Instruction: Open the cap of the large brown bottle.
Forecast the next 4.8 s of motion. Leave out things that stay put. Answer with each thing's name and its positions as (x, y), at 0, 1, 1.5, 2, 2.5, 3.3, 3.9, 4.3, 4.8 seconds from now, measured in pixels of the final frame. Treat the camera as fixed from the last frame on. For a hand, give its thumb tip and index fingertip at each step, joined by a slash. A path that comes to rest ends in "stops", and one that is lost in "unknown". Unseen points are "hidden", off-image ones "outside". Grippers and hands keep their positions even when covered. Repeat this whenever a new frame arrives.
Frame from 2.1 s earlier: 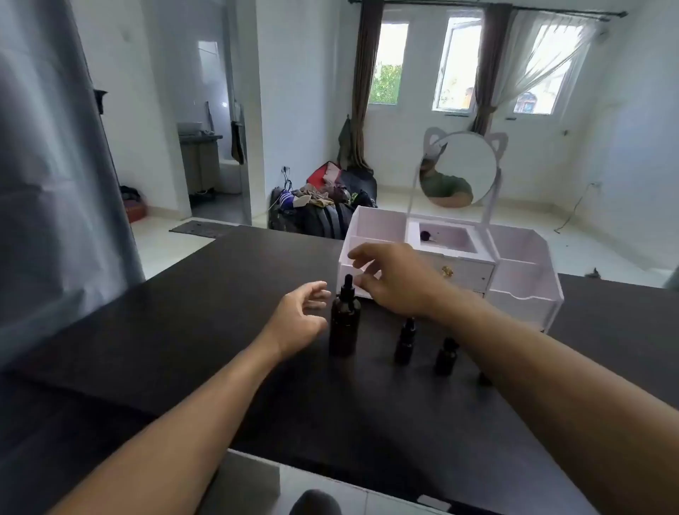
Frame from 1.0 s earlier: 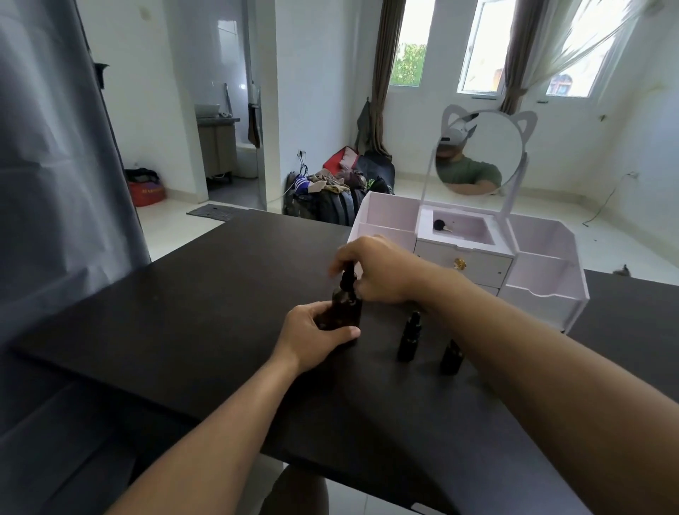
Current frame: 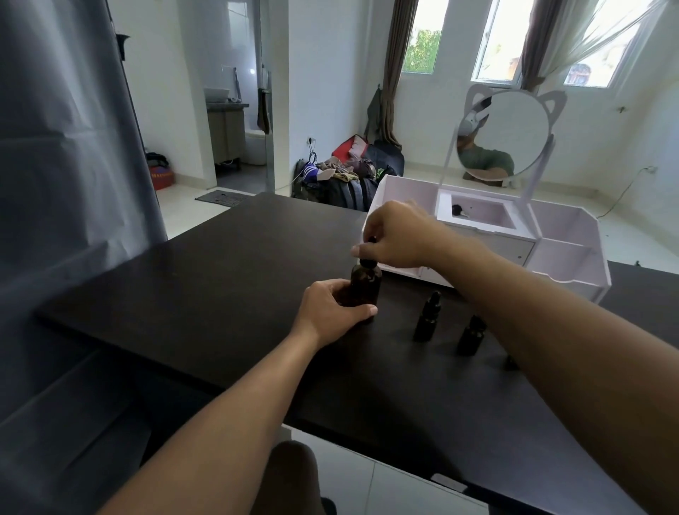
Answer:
small brown bottle: (425, 326) (425, 326) (425, 326) (426, 327) (407, 332) (380, 331) stops
small black dropper cap: (433, 303) (433, 303) (433, 303) (432, 304) (414, 306) (385, 307) (386, 306) (385, 305) (389, 294)
left hand: (375, 308)/(364, 290) (377, 308)/(364, 287) (378, 309)/(363, 287) (395, 341)/(363, 336) (395, 344)/(379, 324) (393, 344)/(369, 327) stops
right hand: (352, 249)/(364, 244) (380, 250)/(353, 243) (369, 259)/(354, 228) (424, 312)/(425, 292) (412, 312)/(401, 298) (369, 308)/(385, 307) (367, 301)/(382, 304) (377, 306)/(374, 299) (397, 294)/(373, 293)

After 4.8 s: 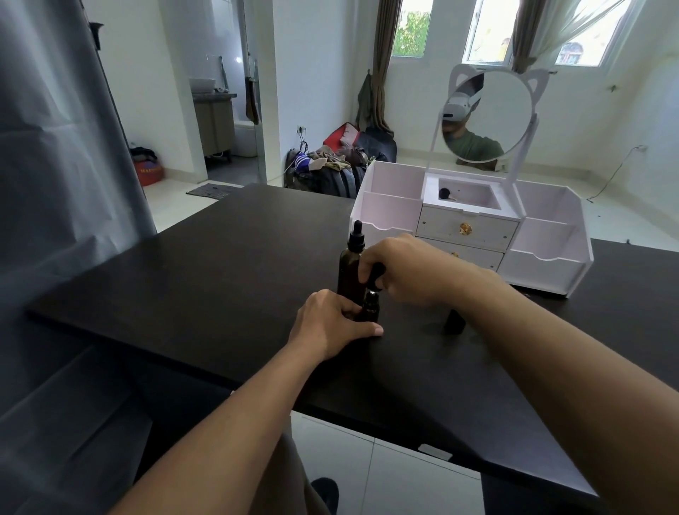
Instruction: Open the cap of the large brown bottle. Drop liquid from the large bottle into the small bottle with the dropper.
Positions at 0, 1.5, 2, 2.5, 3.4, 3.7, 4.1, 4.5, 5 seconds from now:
large black dropper cap with glass pipette: (356, 239) (356, 239) (355, 241) (355, 242) (365, 203) (386, 171) (385, 226) (379, 235) (379, 235)
small black dropper cap: (376, 277) (383, 300) stops
right hand: (384, 277)/(360, 277) (381, 282)/(384, 276) (350, 220)/(349, 219) (350, 220)/(348, 224) (366, 186)/(356, 192) (392, 147)/(380, 154) (384, 202)/(375, 209) (377, 213)/(368, 218) (377, 213)/(368, 218)

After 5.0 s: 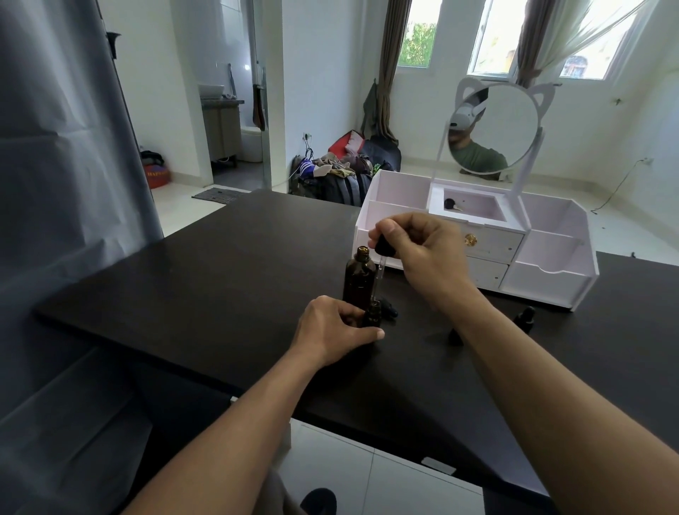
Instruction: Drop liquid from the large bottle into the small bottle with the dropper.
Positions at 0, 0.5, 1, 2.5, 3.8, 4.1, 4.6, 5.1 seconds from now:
large black dropper cap with glass pipette: (385, 245) (396, 185) (374, 211) (384, 179) (387, 245) (399, 197) (377, 201) (363, 247)
right hand: (384, 224)/(375, 228) (399, 160)/(393, 164) (373, 189)/(364, 198) (382, 153)/(379, 158) (380, 219)/(381, 229) (395, 169)/(394, 177) (371, 176)/(367, 184) (364, 224)/(353, 232)

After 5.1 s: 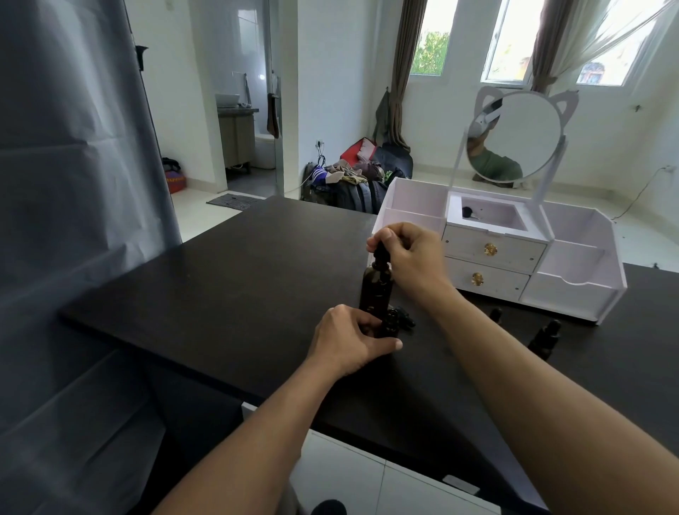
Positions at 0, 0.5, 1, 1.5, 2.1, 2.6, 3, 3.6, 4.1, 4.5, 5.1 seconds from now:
large black dropper cap with glass pipette: (381, 255) (381, 256) (392, 219) (408, 215) (407, 256) (408, 247) (409, 189) (383, 239) (381, 254) (378, 259) (379, 262)
right hand: (383, 232)/(371, 239) (381, 233)/(373, 241) (393, 197)/(385, 206) (402, 184)/(403, 198) (404, 230)/(400, 241) (406, 220)/(400, 229) (411, 159)/(403, 170) (383, 216)/(371, 224) (384, 231)/(370, 242) (373, 237)/(366, 243) (372, 241)/(367, 243)

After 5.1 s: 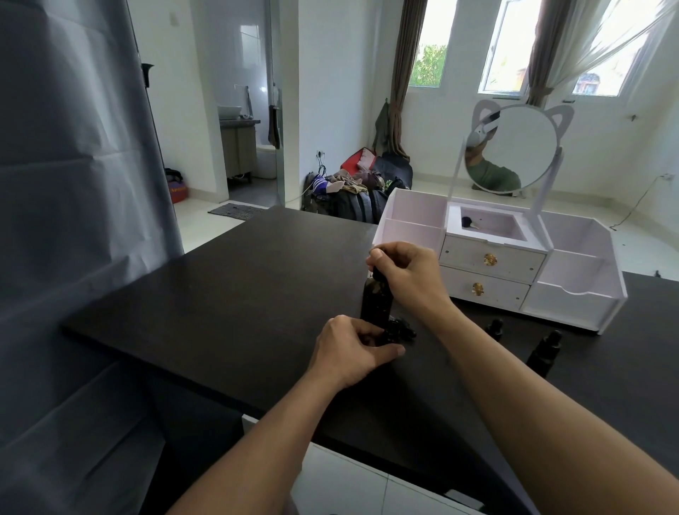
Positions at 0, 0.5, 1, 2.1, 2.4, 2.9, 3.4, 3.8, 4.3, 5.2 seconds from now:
large black dropper cap with glass pipette: (379, 273) (405, 214) (413, 253) (408, 261) (412, 211) (391, 242) (384, 261) (381, 263) (382, 257) (408, 251)
right hand: (372, 252)/(368, 254) (408, 191)/(398, 196) (411, 229)/(406, 235) (406, 237)/(399, 245) (415, 189)/(406, 191) (391, 220)/(382, 226) (385, 241)/(373, 250) (381, 244)/(369, 253) (379, 237)/(371, 246) (406, 224)/(398, 234)

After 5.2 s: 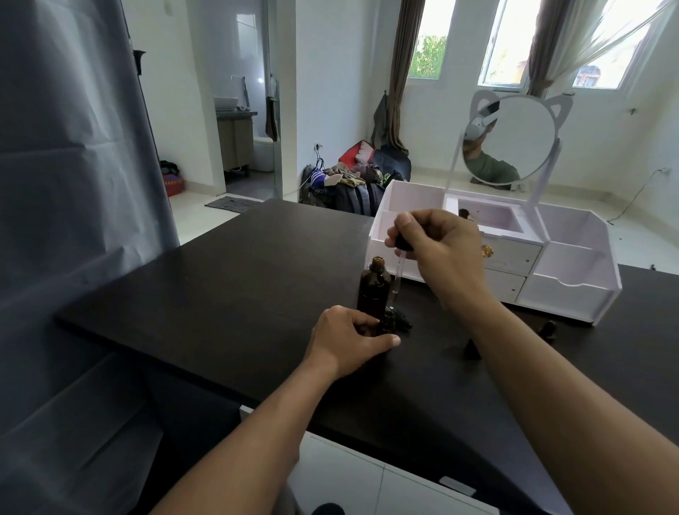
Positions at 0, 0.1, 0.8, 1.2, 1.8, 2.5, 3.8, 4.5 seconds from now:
large black dropper cap with glass pipette: (404, 241) (403, 247) (393, 261) (404, 232) (392, 211) (382, 247) (411, 200) (405, 251)
right hand: (402, 214)/(394, 224) (400, 220)/(393, 230) (389, 236)/(381, 249) (403, 207)/(393, 214) (395, 186)/(383, 193) (387, 225)/(371, 237) (413, 170)/(399, 183) (405, 227)/(393, 235)

